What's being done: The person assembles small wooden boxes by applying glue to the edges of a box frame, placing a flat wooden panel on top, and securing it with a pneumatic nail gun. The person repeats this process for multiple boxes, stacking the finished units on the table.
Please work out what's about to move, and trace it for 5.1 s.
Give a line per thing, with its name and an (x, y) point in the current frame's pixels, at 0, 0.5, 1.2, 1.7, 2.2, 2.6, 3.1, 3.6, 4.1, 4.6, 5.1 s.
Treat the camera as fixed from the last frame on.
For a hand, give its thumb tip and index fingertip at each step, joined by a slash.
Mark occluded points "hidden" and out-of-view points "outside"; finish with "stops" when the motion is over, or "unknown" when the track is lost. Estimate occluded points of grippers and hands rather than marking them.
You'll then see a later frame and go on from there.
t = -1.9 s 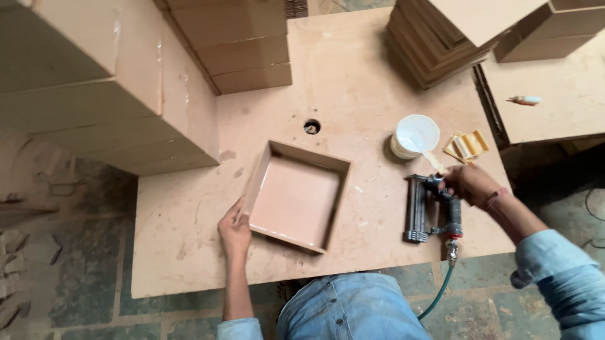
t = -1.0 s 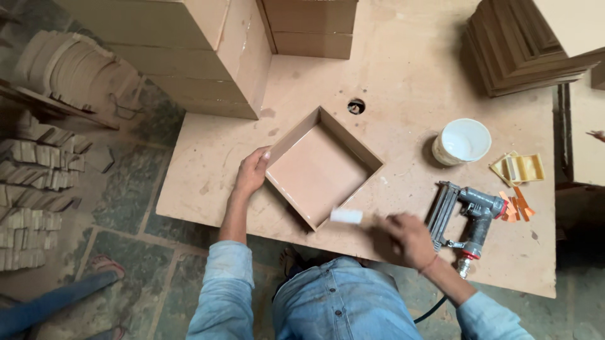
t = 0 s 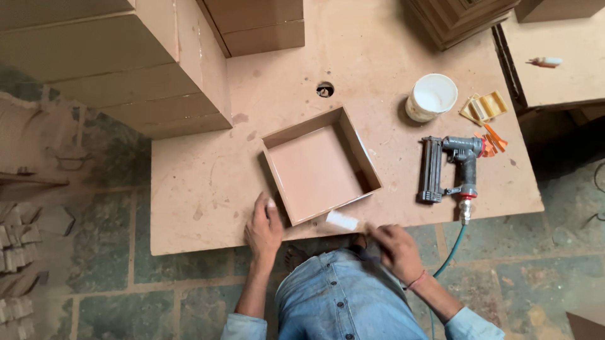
open wooden box frame: (320, 166) (325, 167) (324, 175) (338, 168) (336, 165) (339, 167) (339, 167) (338, 167) (346, 171) (340, 173) (340, 173)
wooden-handled glue brush: (362, 228) (314, 251) (335, 253) (337, 249) (369, 228) (408, 211) (349, 241) (351, 244) (393, 224) (356, 249) (312, 244)
left hand: (272, 206)/(265, 192) (280, 200)/(291, 158) (290, 202)/(279, 179) (296, 198)/(301, 156) (317, 209)/(304, 188) (273, 220)/(261, 204) (281, 219)/(273, 203) (302, 209)/(294, 170) (356, 225)/(350, 195) (283, 226)/(272, 206) (270, 229)/(258, 211)
right hand: (393, 243)/(380, 222) (344, 266)/(329, 243) (366, 270)/(351, 246) (355, 265)/(344, 242) (376, 255)/(372, 226) (427, 234)/(414, 205) (368, 270)/(358, 239) (377, 260)/(361, 237) (390, 245)/(398, 224) (377, 269)/(374, 245) (330, 262)/(327, 246)

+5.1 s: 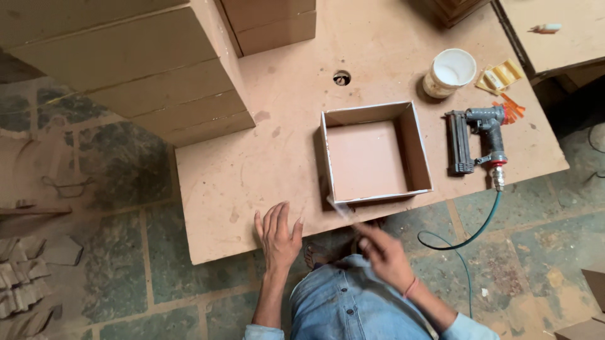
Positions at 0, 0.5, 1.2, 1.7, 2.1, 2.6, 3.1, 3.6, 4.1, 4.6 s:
wooden-handled glue brush: (354, 224) (429, 166) (490, 59) stops
square wooden panel: hidden hidden outside (435, 1) (364, 128) (360, 142) (364, 138) (365, 138) (366, 141) (361, 139)
pneumatic nail gun: (476, 135) (476, 135) (476, 135) (476, 135) (476, 135) (476, 135) (476, 135) (476, 135) (474, 135) (482, 179)
left hand: (300, 220)/(286, 203) (317, 222)/(303, 198) (350, 214)/(329, 192) (350, 191)/(328, 173) (353, 193)/(315, 159) (349, 197)/(320, 165) (347, 193)/(322, 168) (342, 195)/(325, 177) stops
right hand: (365, 243)/(359, 229) (440, 186)/(427, 166) outside (482, 45)/(483, 36) (417, 145)/(413, 128) (406, 158)/(409, 138) (416, 167)/(419, 148) (422, 177)/(421, 166) (476, 146)/(490, 145) (483, 199)/(479, 194)

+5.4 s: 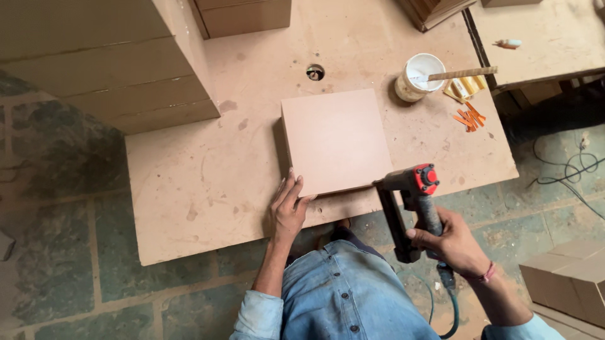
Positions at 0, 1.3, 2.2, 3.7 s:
open wooden box frame: (334, 151) (334, 151) (341, 136) (344, 138)
square wooden panel: (337, 143) (345, 137) (343, 123) (348, 131)
pneumatic nail gun: (410, 208) (343, 215) (427, 165) (401, 192)
left hand: (312, 197)/(301, 178) (306, 192)/(311, 176) (305, 156)/(292, 130) (312, 185)/(317, 172)
right hand: (408, 233)/(406, 210) (354, 237)/(351, 214) (413, 184)/(416, 175) (401, 218)/(396, 195)

